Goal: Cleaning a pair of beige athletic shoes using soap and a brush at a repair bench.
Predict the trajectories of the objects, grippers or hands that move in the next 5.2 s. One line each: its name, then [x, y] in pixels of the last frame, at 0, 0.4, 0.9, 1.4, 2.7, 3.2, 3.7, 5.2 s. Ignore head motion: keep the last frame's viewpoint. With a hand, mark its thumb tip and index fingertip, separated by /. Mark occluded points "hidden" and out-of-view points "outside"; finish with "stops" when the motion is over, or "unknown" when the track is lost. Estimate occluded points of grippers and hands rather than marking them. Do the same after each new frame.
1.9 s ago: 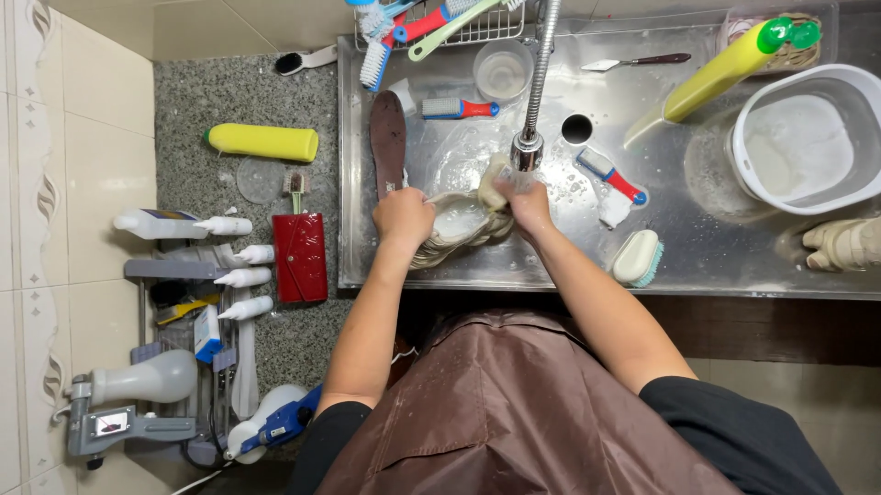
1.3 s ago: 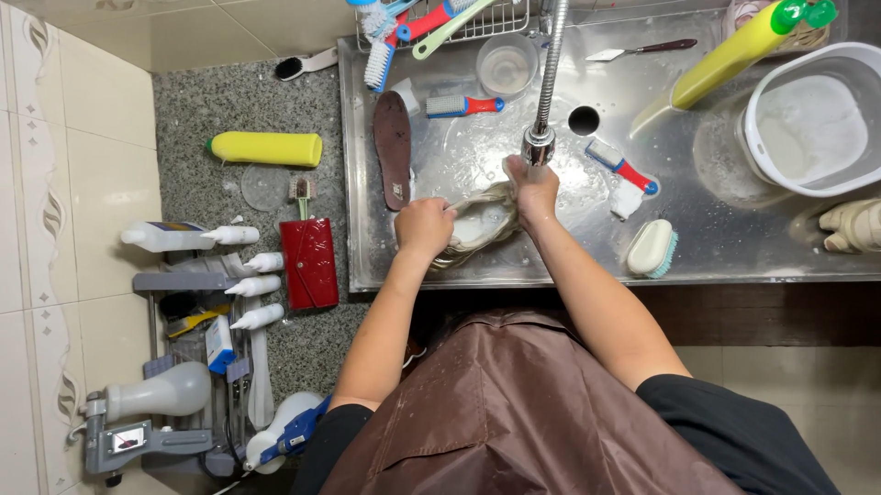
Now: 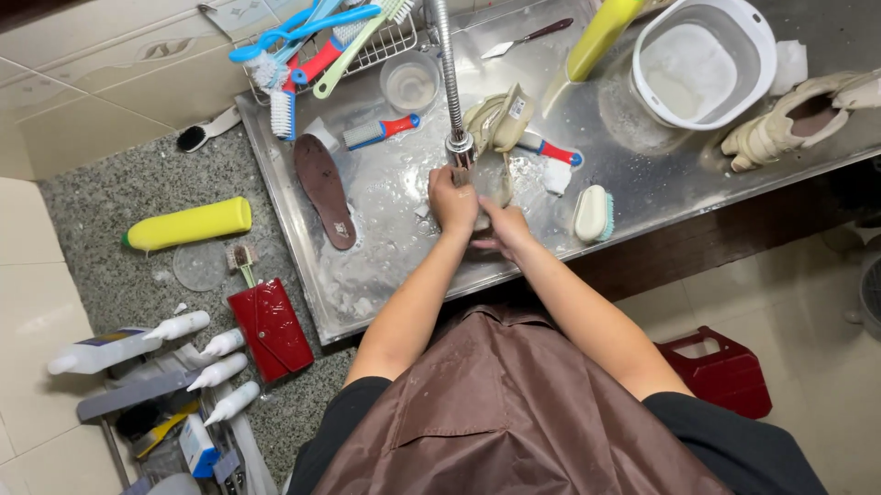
beige athletic shoe: [489, 148] [469, 135] [480, 141] [486, 135] [461, 181] [405, 204] [376, 205] [395, 195]
left hand: [462, 185]/[459, 169] [447, 182]/[438, 147] [455, 179]/[448, 150] [473, 184]/[450, 146] [404, 209]/[401, 207] [355, 228]/[354, 223] [329, 240]/[330, 234] [392, 206]/[408, 197]
right hand: [481, 198]/[488, 196] [476, 175]/[458, 197] [462, 183]/[473, 179] [492, 189]/[505, 161] [489, 190]/[504, 154] [444, 201]/[441, 185] [448, 152]/[461, 126] [434, 219]/[421, 207]

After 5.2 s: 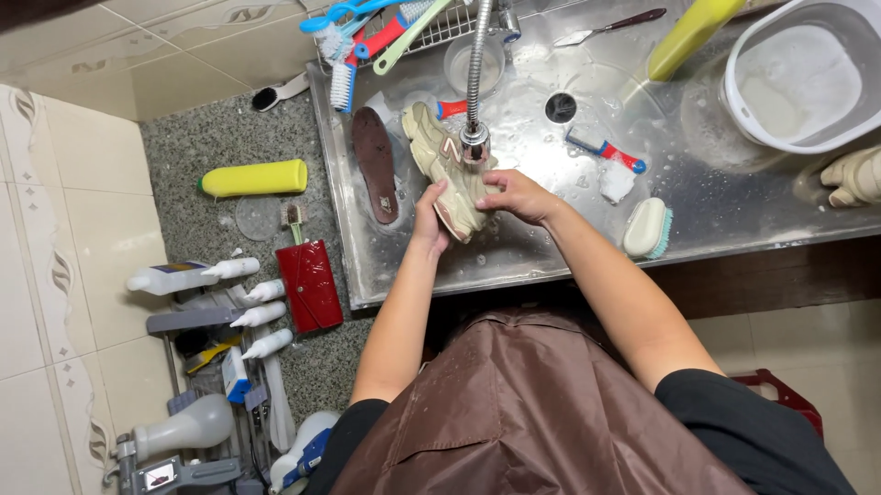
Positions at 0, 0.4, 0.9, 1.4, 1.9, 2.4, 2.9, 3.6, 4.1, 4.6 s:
beige athletic shoe: [446, 170] [441, 170] [472, 189] [510, 197] [519, 198] [522, 198] [509, 194] [472, 183] [445, 195] [450, 202]
left hand: [441, 181]/[459, 174] [446, 193]/[453, 180] [480, 224]/[478, 195] [477, 176]/[467, 153] [469, 155]/[498, 150] [479, 174]/[499, 158] [475, 153]/[481, 146] [427, 163]/[419, 160] [395, 186]/[389, 189] [412, 207]/[413, 200]
right hand: [481, 200]/[470, 186] [490, 200]/[481, 186] [502, 211]/[494, 201] [535, 230]/[520, 207] [541, 247]/[532, 226] [535, 248]/[531, 232] [535, 232]/[550, 222] [504, 168]/[500, 146] [463, 152]/[461, 154] [448, 154]/[449, 154]

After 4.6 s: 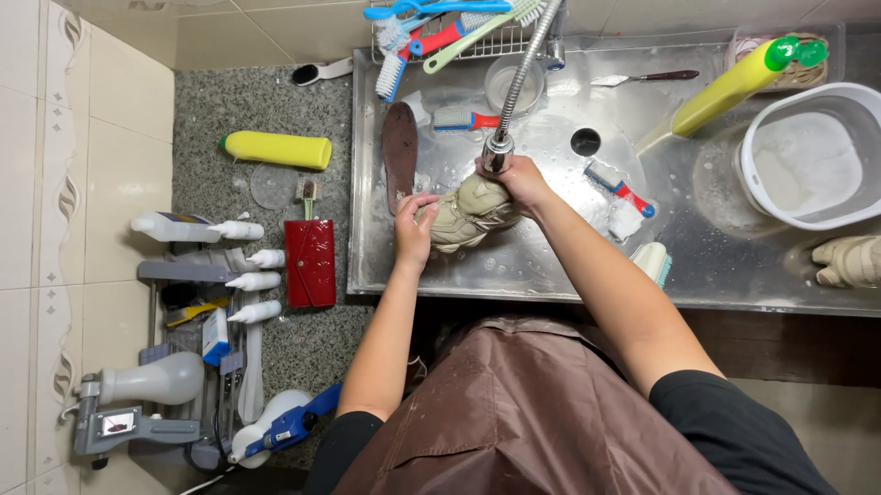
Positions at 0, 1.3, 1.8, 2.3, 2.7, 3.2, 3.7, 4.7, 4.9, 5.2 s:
beige athletic shoe: [472, 210] [525, 224] [527, 214] [519, 198] [523, 194] [503, 196] [488, 202] [464, 162] [472, 157] [491, 160]
left hand: [435, 207]/[437, 200] [494, 161]/[488, 179] [482, 190]/[473, 173] [474, 213]/[467, 192] [461, 196]/[460, 183] [458, 169]/[453, 174] [458, 172]/[456, 172] [453, 170]/[444, 157] [463, 179]/[432, 153] [484, 199]/[473, 186]
right hand: [480, 163]/[479, 164] [548, 250]/[573, 229] [564, 227]/[580, 203] [547, 185]/[552, 166] [462, 210]/[475, 196] [516, 192]/[522, 178] [514, 194]/[516, 187] [514, 205]/[514, 209] [512, 214]/[507, 221] [511, 222]/[512, 225]

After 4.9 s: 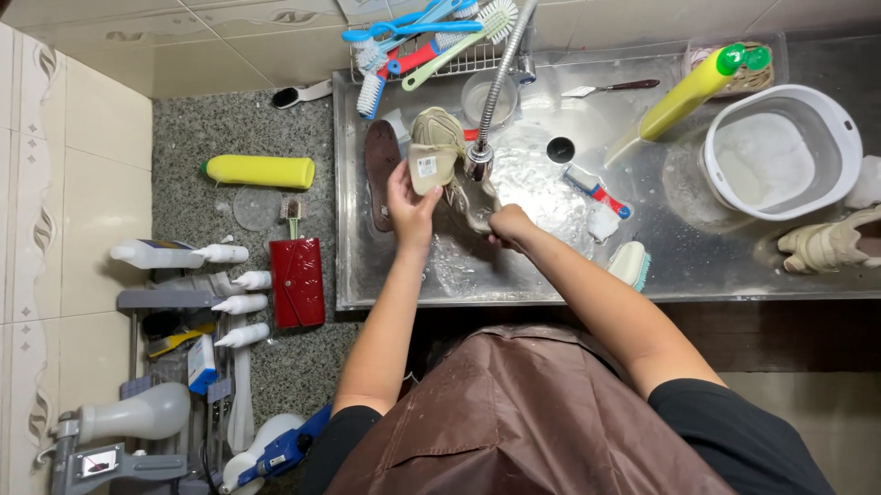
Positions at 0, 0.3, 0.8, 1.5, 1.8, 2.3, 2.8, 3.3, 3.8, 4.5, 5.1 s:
beige athletic shoe: [452, 168] [469, 171] [469, 170] [483, 179] [508, 184] [498, 205] [523, 186] [534, 171] [529, 180] [518, 191] [524, 200]
left hand: [444, 188]/[412, 165] [465, 209]/[454, 197] [463, 214]/[442, 188] [455, 207]/[444, 184] [468, 196]/[475, 179] [491, 189]/[479, 181] [487, 202]/[486, 192] [496, 171]/[484, 174] [483, 185]/[465, 165] [455, 176]/[450, 164] [501, 158]/[530, 169]
right hand: [493, 222]/[488, 229] [492, 229]/[494, 233] [488, 202]/[496, 192] [505, 172]/[503, 179] [525, 171]/[543, 162] [524, 163]/[534, 161] [548, 154]/[561, 148] [549, 175]/[587, 143] [544, 197]/[587, 166] [573, 187]/[560, 178] [535, 237]/[518, 218]

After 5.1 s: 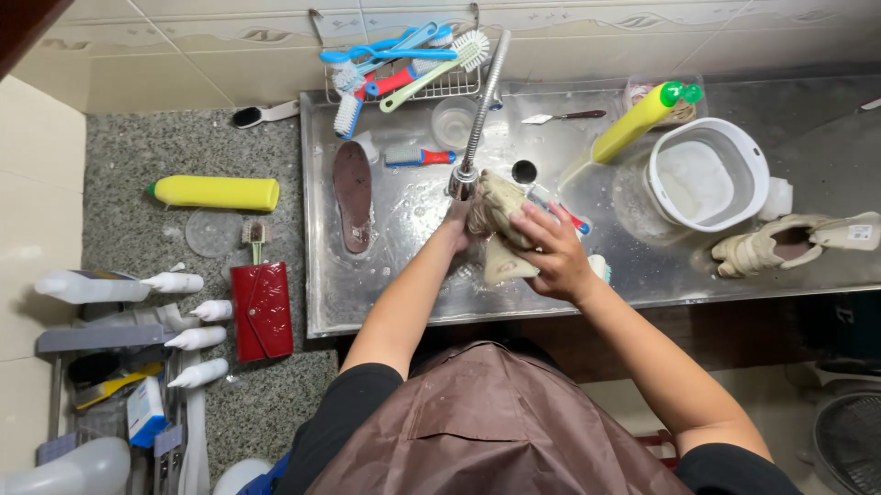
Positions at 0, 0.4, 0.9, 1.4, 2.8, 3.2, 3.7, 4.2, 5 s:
beige athletic shoe: [504, 223] [521, 208] [424, 219] [393, 219] [442, 236] [555, 221] [552, 221] [527, 222] [512, 227]
scrub brush with red and blue handle: [574, 220] [574, 220] [574, 220] [574, 220] [579, 197] [649, 184] [808, 162] [773, 167] [734, 181]
left hand: [475, 183]/[502, 194] [467, 202]/[472, 196] [404, 231]/[386, 220] [387, 234]/[355, 241] [445, 263]/[402, 251] [562, 263]/[522, 243] [533, 235]/[500, 234] [487, 245]/[498, 249] [502, 237]/[481, 213]
right hand: [524, 257]/[509, 239] [587, 228]/[572, 219] [491, 179]/[477, 189] [457, 147]/[450, 149] [561, 195]/[571, 184] [608, 200]/[609, 194] [755, 174]/[752, 163] [744, 177]/[735, 164] [713, 198]/[718, 188]

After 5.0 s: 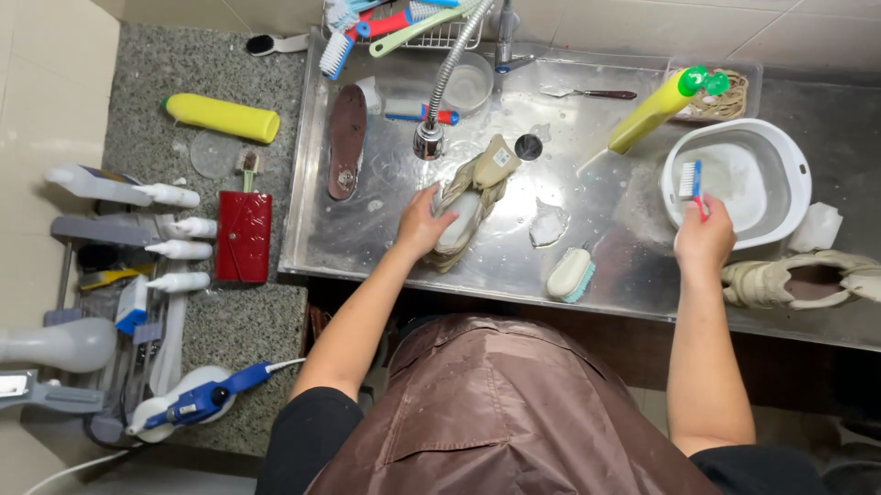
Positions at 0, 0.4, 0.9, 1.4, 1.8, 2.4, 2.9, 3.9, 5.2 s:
beige athletic shoe: [468, 203] [441, 195] [442, 184] [443, 186] [439, 188] [439, 182] [440, 175] [437, 187] [455, 212]
scrub brush with red and blue handle: [695, 190] [450, 214] [426, 202] [416, 208] [419, 204] [411, 205] [417, 185] [440, 210] [472, 231]
left hand: [455, 213]/[439, 184] [416, 187]/[427, 183] [413, 192]/[423, 180] [408, 187]/[422, 175] [390, 179]/[421, 176] [387, 178]/[420, 174] [386, 180]/[420, 178] [435, 267]/[403, 208] [400, 243]/[424, 206]
right hand: [692, 205]/[703, 196] [456, 229]/[457, 218] [418, 206]/[422, 214] [415, 209]/[414, 211] [412, 214]/[414, 213] [409, 220]/[412, 210] [410, 224]/[423, 197] [440, 216]/[441, 214] [459, 251]/[463, 244]

